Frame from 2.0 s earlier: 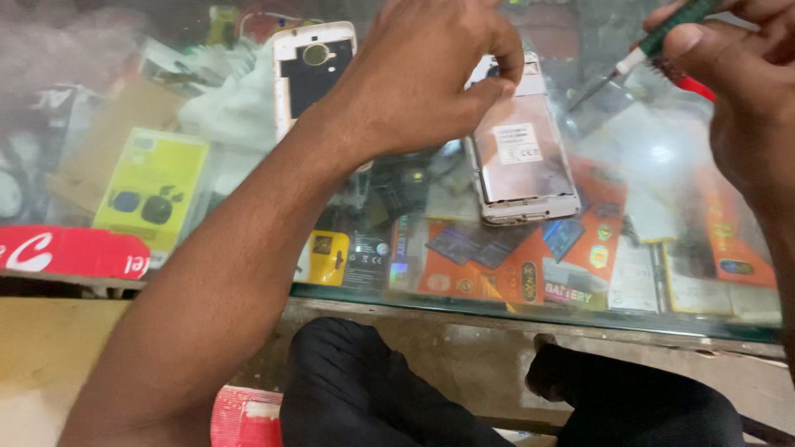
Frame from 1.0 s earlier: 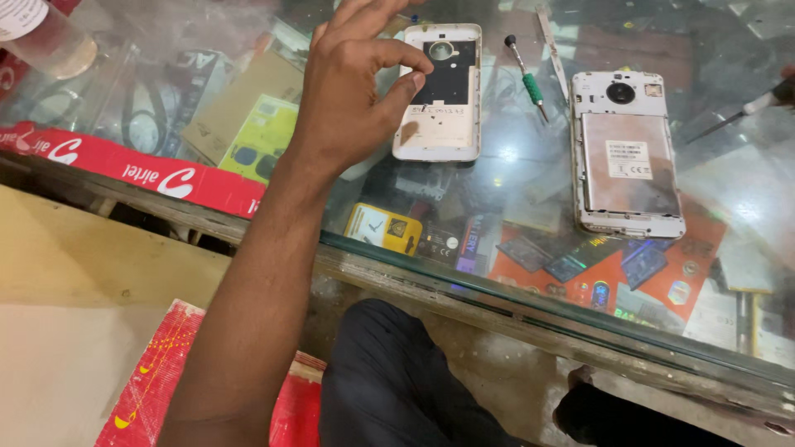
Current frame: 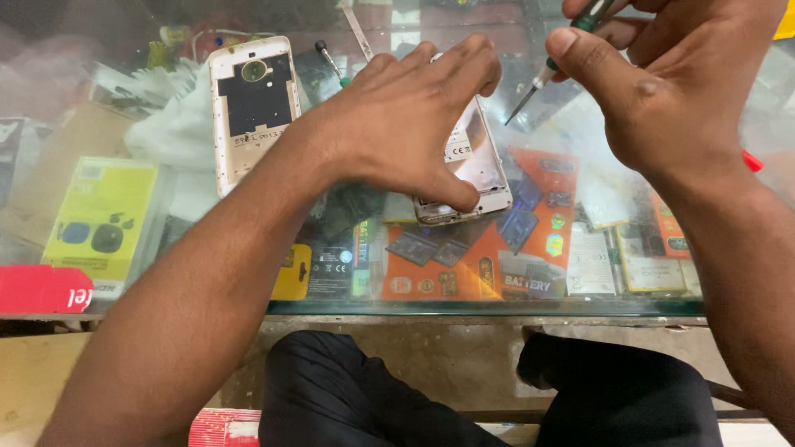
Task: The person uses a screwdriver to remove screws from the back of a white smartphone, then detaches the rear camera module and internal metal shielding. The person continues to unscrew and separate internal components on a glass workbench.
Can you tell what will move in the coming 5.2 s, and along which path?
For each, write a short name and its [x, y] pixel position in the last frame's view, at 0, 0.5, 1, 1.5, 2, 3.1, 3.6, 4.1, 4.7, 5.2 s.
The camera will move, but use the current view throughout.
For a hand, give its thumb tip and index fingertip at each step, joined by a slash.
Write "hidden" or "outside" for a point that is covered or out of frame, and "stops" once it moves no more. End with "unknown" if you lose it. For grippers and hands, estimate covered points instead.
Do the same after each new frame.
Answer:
green-handled screwdriver with white collar: [562, 53] [601, 1] [544, 89] [568, 98] [573, 113] [576, 105] [570, 118] [596, 75] [580, 70] [571, 79]
opened white smartphone body: [467, 147] [475, 141] [488, 127] [498, 106] [497, 103] [500, 104] [490, 114] [500, 112] [501, 117] [498, 123]
white camera cover with black lens: hidden hidden hidden [489, 46] [493, 48] [479, 51] [475, 58] [476, 57] [474, 61] [473, 63]
metal shield plate with label: [470, 149] [479, 143] [492, 129] [500, 104] [499, 103] [504, 101] [496, 117] [508, 114] [510, 123] [507, 131]
left hand: [454, 202]/[476, 81] [476, 192]/[483, 55] [499, 178]/[501, 53] [462, 181]/[521, 4] [458, 182]/[520, 22] [469, 156]/[521, 18] [462, 83]/[469, 28] [460, 94]/[471, 44] [466, 91]/[460, 37] [478, 98]/[482, 14]
right hand: [574, 45]/[588, 11] [573, 19]/[575, 14] [553, 165]/[508, 49] [559, 139]/[526, 104] [564, 140]/[525, 113] [565, 123]/[540, 100] [554, 146]/[530, 111] [584, 119]/[544, 92] [537, 116]/[530, 83] [531, 121]/[526, 89]

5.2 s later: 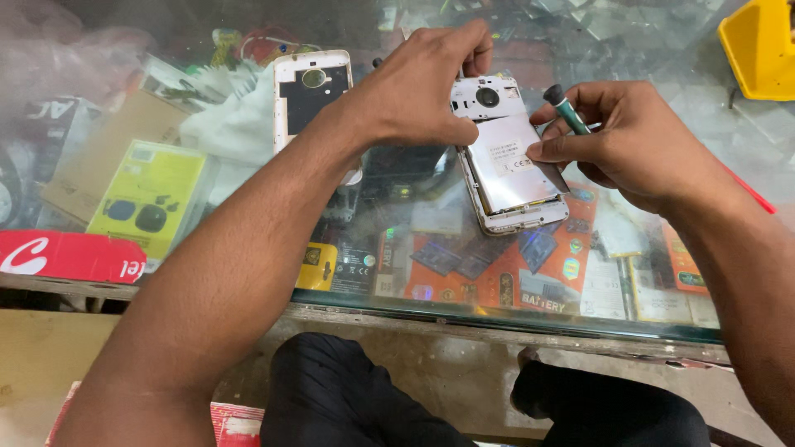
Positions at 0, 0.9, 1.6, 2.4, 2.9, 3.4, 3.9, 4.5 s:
green-handled screwdriver with white collar: [575, 120] [628, 59] [604, 88] [618, 85] [610, 94] [600, 109] [601, 110] [596, 116]
opened white smartphone body: [506, 153] [513, 195] stops
white camera cover with black lens: [487, 97] [513, 72] [519, 86] [514, 87] [518, 88] [511, 101] [510, 106] [505, 112]
metal shield plate with label: [513, 161] [516, 203] stops
left hand: [488, 129]/[499, 56] [503, 92]/[521, 11] [502, 100]/[529, 5] [509, 93]/[527, 25] [521, 91]/[537, 29] [538, 85]/[536, 42] [541, 99]/[547, 31] [530, 96]/[522, 41]
right hand: [536, 155]/[533, 125] [582, 71]/[563, 84] [556, 105]/[551, 100] [582, 79]/[566, 92] [561, 106]/[558, 99] [552, 123]/[549, 119] [554, 124]/[552, 119] [548, 133]/[547, 135]

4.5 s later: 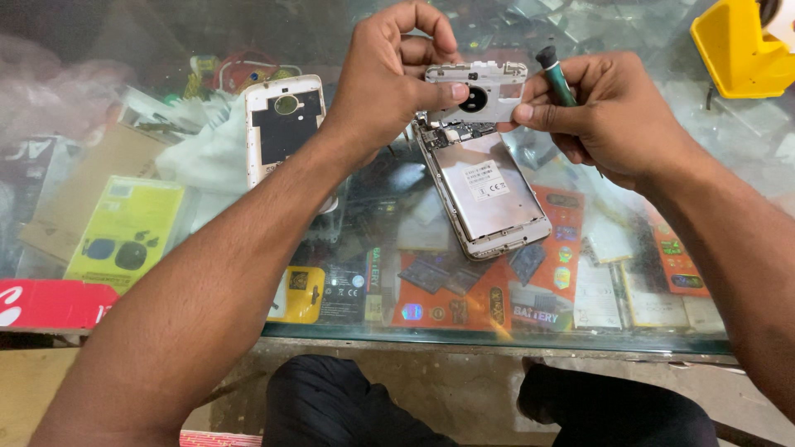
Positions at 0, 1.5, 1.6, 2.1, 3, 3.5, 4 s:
green-handled screwdriver with white collar: [563, 93] [583, 64] [614, 75] [550, 91] [546, 91] stops
white camera cover with black lens: [475, 94] [469, 105] [466, 108] [461, 109] [458, 109] [449, 86] [448, 59]
left hand: [494, 75]/[480, 22] [495, 101]/[484, 44] [492, 102]/[482, 46] [482, 103]/[469, 50] [476, 101]/[464, 65] [458, 80]/[459, 57] [452, 67]/[445, 43]
right hand: [519, 113]/[519, 115] [536, 86]/[544, 83] [554, 68]/[569, 61] [559, 99]/[585, 84] [563, 94]/[585, 82] [554, 97]/[553, 74] [551, 81]/[545, 77]

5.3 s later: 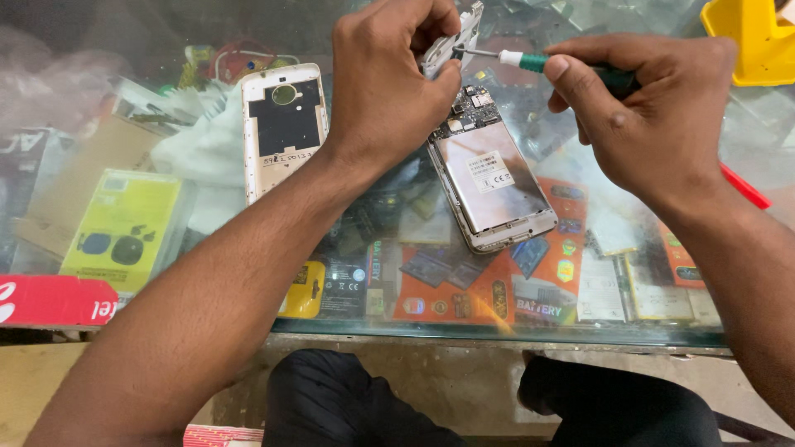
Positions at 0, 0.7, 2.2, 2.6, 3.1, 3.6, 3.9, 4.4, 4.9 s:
green-handled screwdriver with white collar: [547, 66] [538, 70] [679, 273] [669, 281] [672, 282] [675, 286] [683, 285] [721, 267] [724, 264]
white camera cover with black lens: [452, 42] [442, 61] [533, 233] [534, 245] [538, 247] [541, 247] [543, 248] [557, 210] [523, 160]
left hand: [459, 46]/[457, 27] [459, 62]/[439, 58] [518, 253]/[565, 204] [516, 260]/[563, 213] [523, 261]/[568, 214] [523, 260]/[569, 214] [525, 260]/[571, 213] [502, 194]/[566, 158] [505, 149]/[495, 160]
right hand: [557, 57]/[552, 55] [551, 67]/[553, 85] [681, 285]/[689, 282] [670, 284]/[674, 282] [668, 276]/[678, 276] [665, 273]/[682, 271] [664, 280]/[692, 273] [710, 282]/[746, 277] [721, 284]/[764, 282]

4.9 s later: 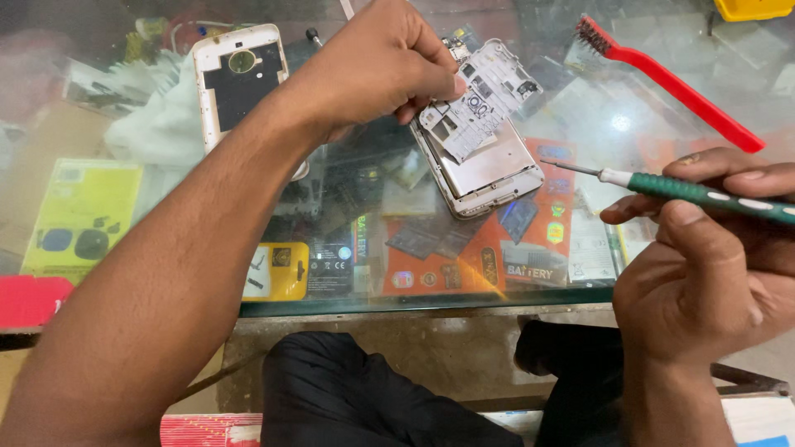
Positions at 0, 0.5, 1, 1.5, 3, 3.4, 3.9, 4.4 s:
green-handled screwdriver with white collar: [677, 189] [659, 171] [603, 166] [584, 161] [584, 154] stops
white camera cover with black lens: [479, 101] [482, 105] [475, 121] [478, 125] [482, 120] stops
right hand: [676, 210]/[714, 202] [648, 189]/[689, 193] [621, 177]/[619, 167] [590, 170]/[598, 142] [591, 164]/[596, 137] stops

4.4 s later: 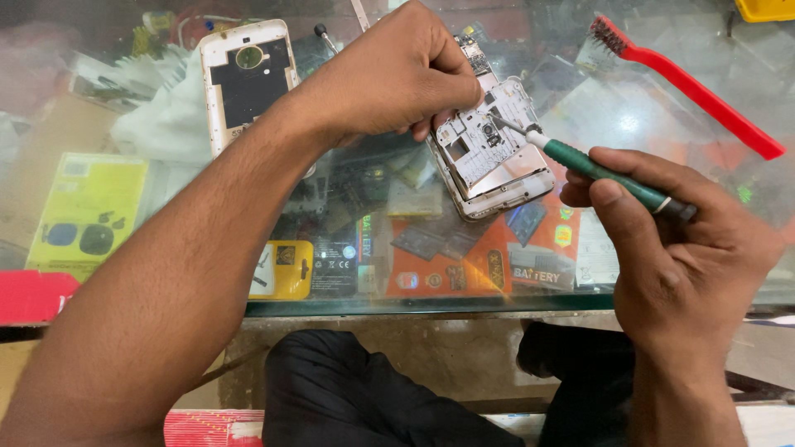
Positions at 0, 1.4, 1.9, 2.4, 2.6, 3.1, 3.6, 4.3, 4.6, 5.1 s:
green-handled screwdriver with white collar: [593, 169] [592, 166] [587, 166] [584, 167] [584, 168] [570, 173] [586, 176] [560, 183] stops
left hand: [476, 98]/[461, 121] [477, 118]/[469, 115] [474, 118]/[466, 115] [472, 121]/[465, 119] [470, 122]/[462, 118] [463, 125]/[460, 117] [466, 123]/[462, 118] [473, 120]/[466, 117] stops
right hand: [600, 177]/[604, 152] [588, 170]/[607, 148] [584, 165]/[602, 146] [583, 166]/[600, 150] [582, 169]/[600, 150] [570, 181]/[584, 160] [574, 178]/[594, 156] [561, 185]/[580, 167] stops

